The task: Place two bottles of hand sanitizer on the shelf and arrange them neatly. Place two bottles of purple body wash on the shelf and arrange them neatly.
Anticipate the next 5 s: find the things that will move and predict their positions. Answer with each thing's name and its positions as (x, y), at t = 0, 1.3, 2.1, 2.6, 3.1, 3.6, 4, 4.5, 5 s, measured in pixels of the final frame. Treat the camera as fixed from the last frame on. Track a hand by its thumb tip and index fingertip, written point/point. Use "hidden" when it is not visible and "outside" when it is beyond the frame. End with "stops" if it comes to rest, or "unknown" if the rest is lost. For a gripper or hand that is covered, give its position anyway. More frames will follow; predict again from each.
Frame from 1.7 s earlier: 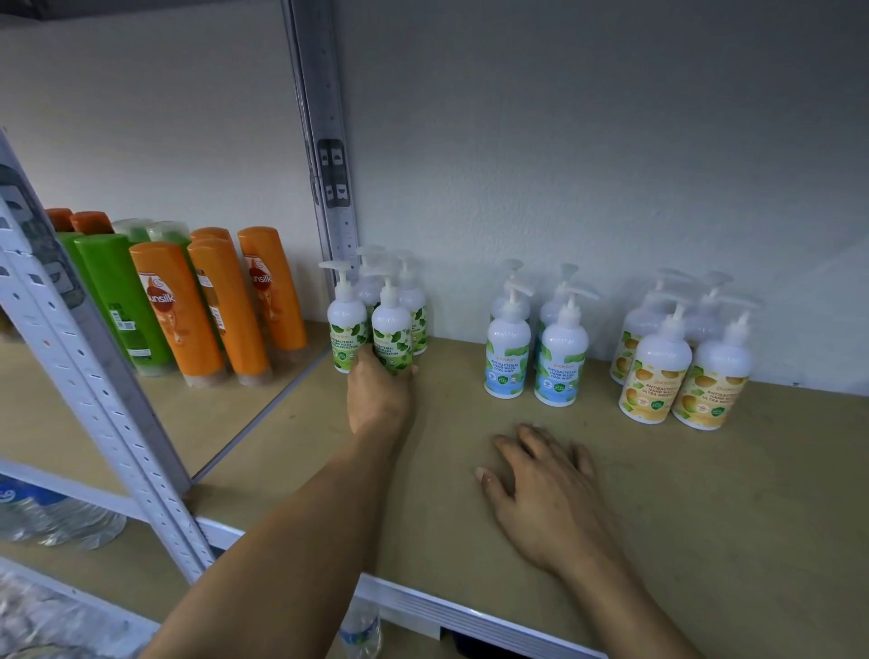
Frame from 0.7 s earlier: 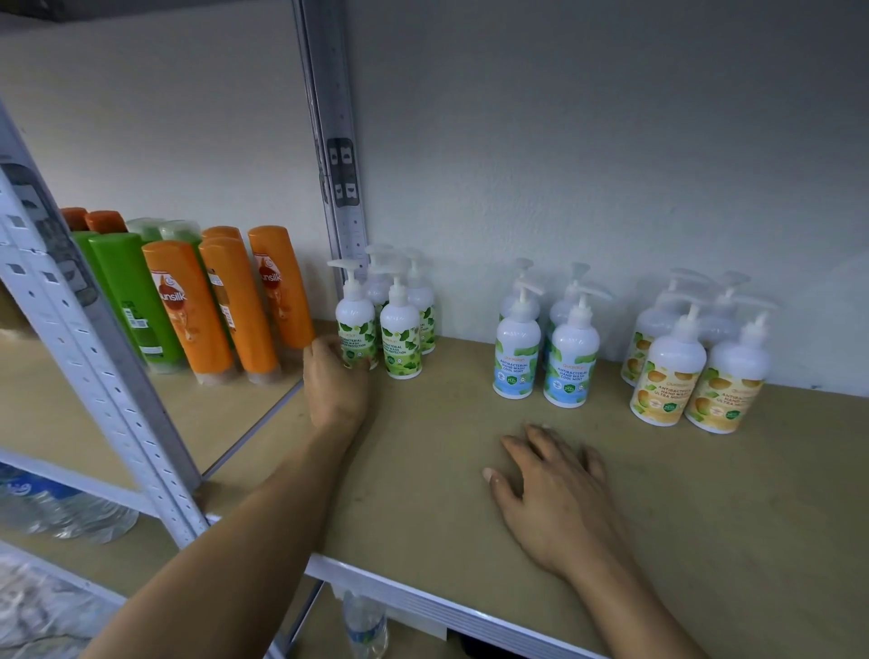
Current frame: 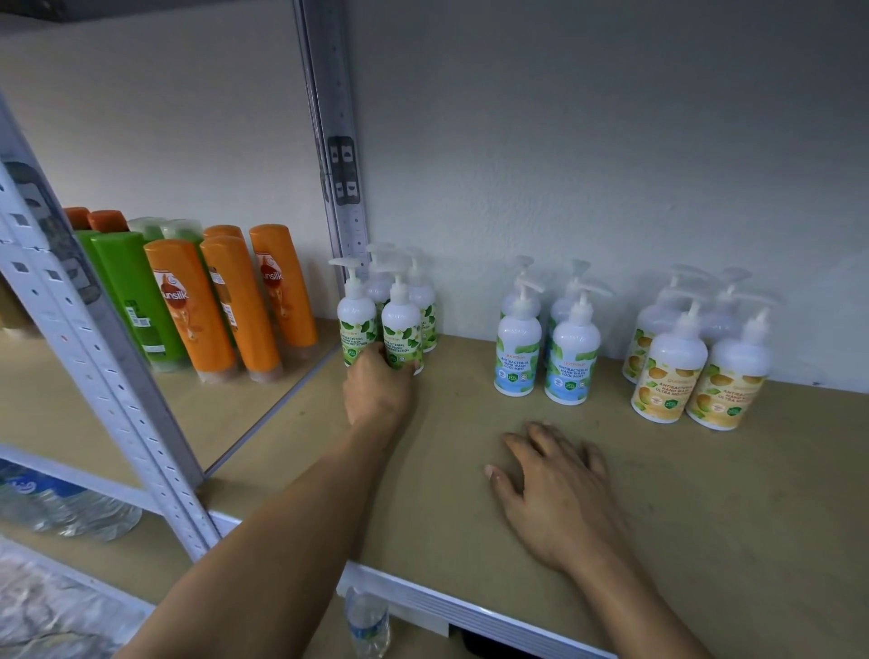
purple pump bottle: hidden outside outside outside outside outside outside (563, 621) (811, 535)
left hand: (415, 361)/(397, 353) outside outside outside outside outside outside (571, 433)/(627, 414) (789, 356)/outside
right hand: (495, 463)/(504, 432) outside outside outside outside outside outside outside outside

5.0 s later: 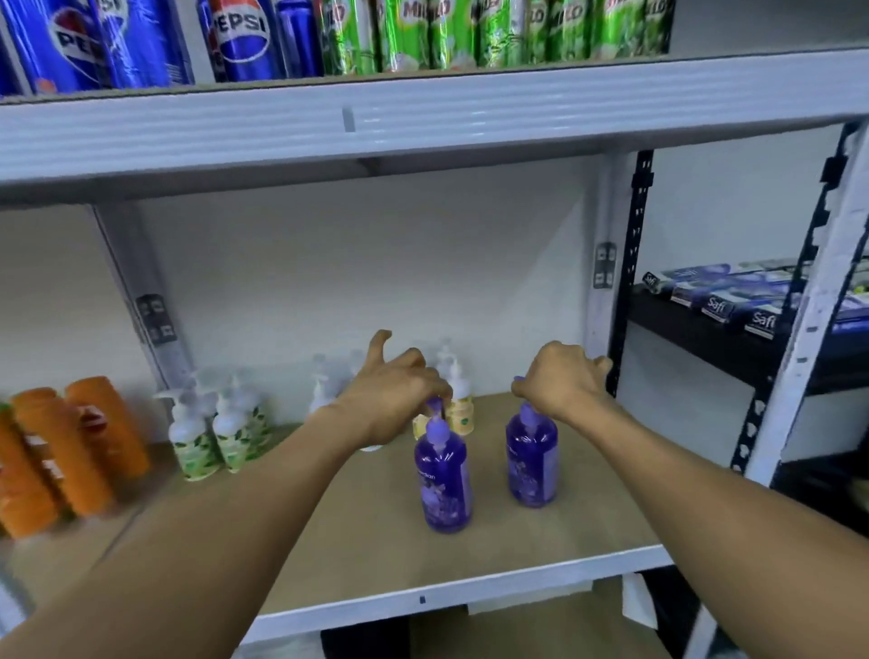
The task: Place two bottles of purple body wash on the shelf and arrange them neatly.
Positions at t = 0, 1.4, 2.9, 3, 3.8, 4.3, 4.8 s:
purple pump bottle: (531, 454) (540, 417) (571, 356) stops
left hand: (410, 396)/(441, 399) (407, 485)/(394, 463) (407, 478)/(398, 451) stops
right hand: (519, 376)/(540, 386) (519, 447)/(554, 395) (543, 379)/(592, 368) (547, 381)/(590, 367) (550, 383)/(581, 367) (557, 382)/(578, 367) (557, 383)/(578, 366)

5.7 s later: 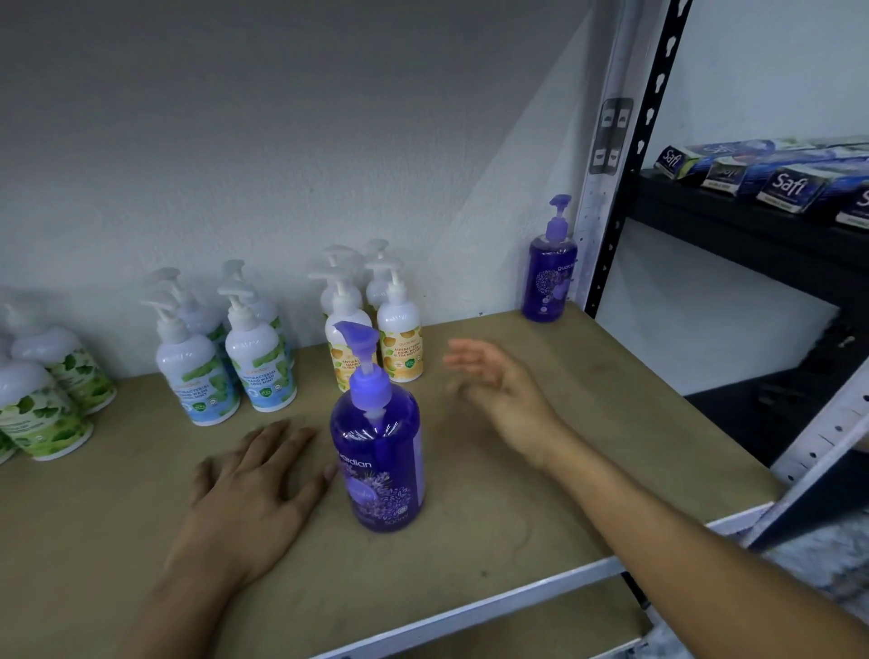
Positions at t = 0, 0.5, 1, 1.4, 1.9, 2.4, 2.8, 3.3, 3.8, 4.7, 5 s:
purple pump bottle: (377, 450) (419, 405) (494, 314) (498, 286) (499, 282) stops
left hand: (318, 465)/(307, 419) (322, 465)/(308, 424) (318, 462)/(306, 416) (330, 455)/(322, 421) (367, 456)/(360, 406) stops
right hand: (453, 391)/(451, 349) (404, 458)/(428, 377) (470, 348)/(499, 299) (482, 313)/(515, 278) (470, 317)/(517, 283) (483, 314)/(510, 281) (468, 314)/(519, 289) (484, 316)/(511, 292) stops

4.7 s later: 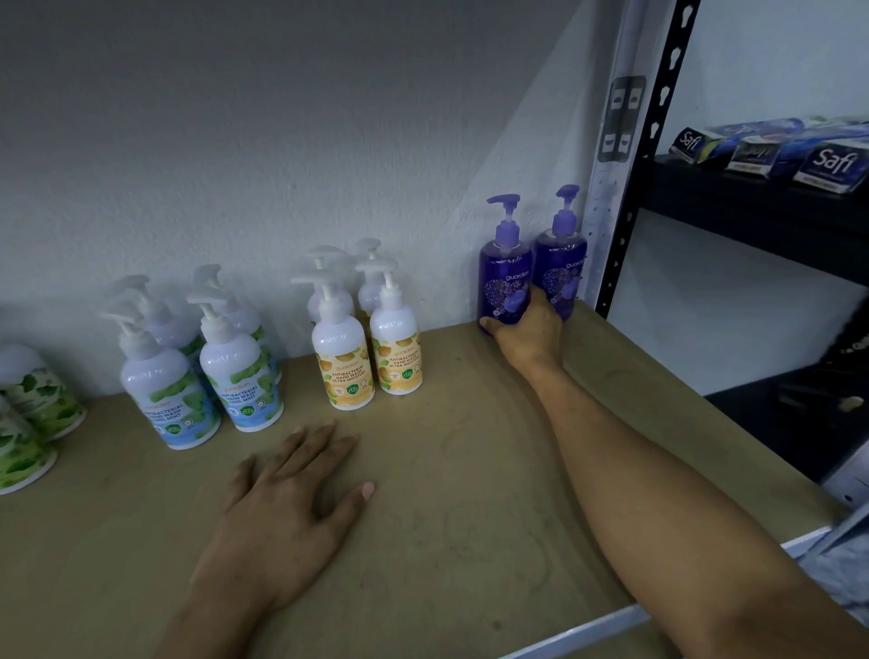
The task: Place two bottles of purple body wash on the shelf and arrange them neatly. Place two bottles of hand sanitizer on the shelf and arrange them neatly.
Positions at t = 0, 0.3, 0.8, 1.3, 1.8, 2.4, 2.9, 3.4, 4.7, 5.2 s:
white pump bottle with blue label: hidden hidden hidden hidden hidden outside outside outside outside (157, 638)
white pump bottle with blue label: hidden hidden hidden hidden hidden outside outside outside outside (383, 573)
left hand: (360, 482)/(354, 425) (359, 482)/(354, 424) (361, 481)/(354, 425) (361, 484)/(347, 432) outside/(423, 543) outside outside outside (229, 589)/(348, 596) (71, 471)/(180, 454)
right hand: (482, 321)/(516, 294) (483, 323)/(517, 296) (486, 323)/(518, 296) (473, 408)/(491, 363) outside/(624, 578) outside outside outside (641, 513)/(741, 543) (339, 442)/(394, 442)

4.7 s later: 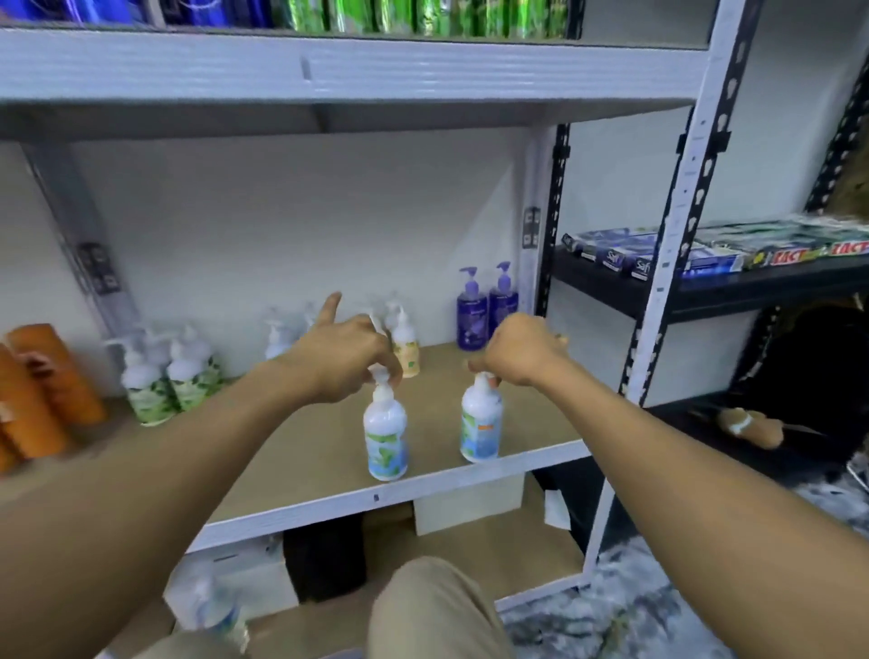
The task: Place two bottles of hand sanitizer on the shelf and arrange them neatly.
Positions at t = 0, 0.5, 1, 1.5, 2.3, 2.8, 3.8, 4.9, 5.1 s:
white pump bottle with blue label: (386, 435) (325, 416) (327, 419) (327, 417) (257, 425) stops
white pump bottle with blue label: (481, 420) (400, 405) (403, 406) (400, 405) (327, 385) (321, 376) stops
left hand: (365, 371)/(394, 375) (300, 360)/(330, 360) (326, 441)/(303, 413) (346, 440)/(328, 416) (281, 458)/(248, 434) (271, 463)/(241, 433) stops
right hand: (470, 359)/(497, 367) (386, 357)/(404, 364) (416, 401)/(422, 387) (387, 441)/(406, 412) (319, 417)/(338, 389) (298, 410)/(338, 381) (303, 402)/(339, 372) (313, 403)/(328, 382) (314, 403)/(329, 382)

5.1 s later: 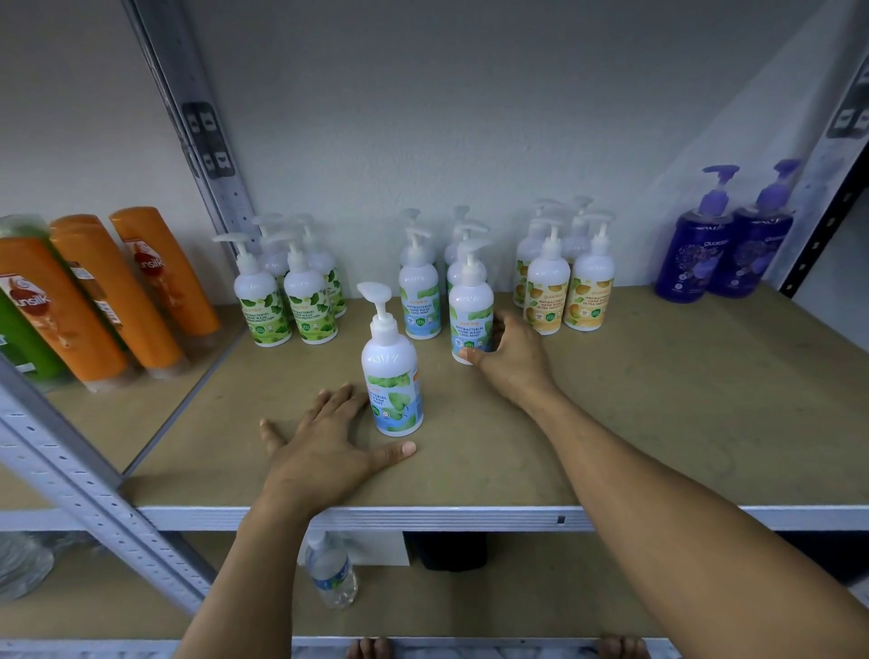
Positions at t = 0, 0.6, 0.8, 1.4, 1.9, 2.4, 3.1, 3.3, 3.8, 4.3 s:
white pump bottle with blue label: (392, 378) (392, 375) (393, 375) (414, 322) (421, 319) stops
left hand: (415, 438)/(373, 381) (421, 423)/(391, 387) (412, 420)/(392, 377) (446, 353)/(405, 334) (446, 359)/(414, 328) (448, 358)/(415, 331) (406, 378)/(373, 359) (407, 380)/(379, 356) (414, 390)/(387, 366) (601, 528)/(547, 451)
right hand: (460, 353)/(482, 326) (463, 364)/(493, 325) (498, 383)/(513, 349) (531, 395)/(535, 360) (529, 394)/(533, 361) (528, 393)/(533, 360) (457, 355)/(492, 333) (453, 349)/(486, 331) (471, 368)/(503, 335) (797, 638)/(754, 521)

